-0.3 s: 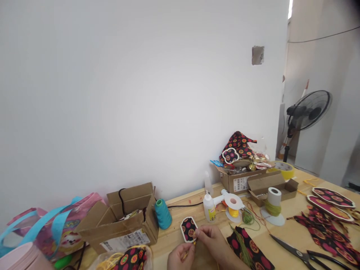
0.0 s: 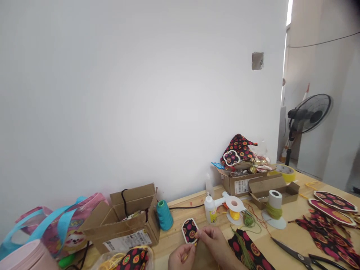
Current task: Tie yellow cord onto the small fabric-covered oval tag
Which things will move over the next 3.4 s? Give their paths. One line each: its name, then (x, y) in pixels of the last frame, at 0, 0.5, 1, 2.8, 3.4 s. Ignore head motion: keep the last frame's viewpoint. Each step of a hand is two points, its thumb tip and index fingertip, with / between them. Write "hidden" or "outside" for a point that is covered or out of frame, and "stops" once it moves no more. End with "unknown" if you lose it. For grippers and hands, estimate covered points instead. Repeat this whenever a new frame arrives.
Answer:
left hand: (196, 245)/(197, 247) (194, 247)/(199, 245) (196, 245)/(198, 245) (189, 242)/(188, 239) (193, 245)/(188, 239)
right hand: (197, 228)/(195, 238) (196, 232)/(196, 242) (197, 230)/(198, 241) (196, 243)/(194, 249) (197, 243)/(193, 248)

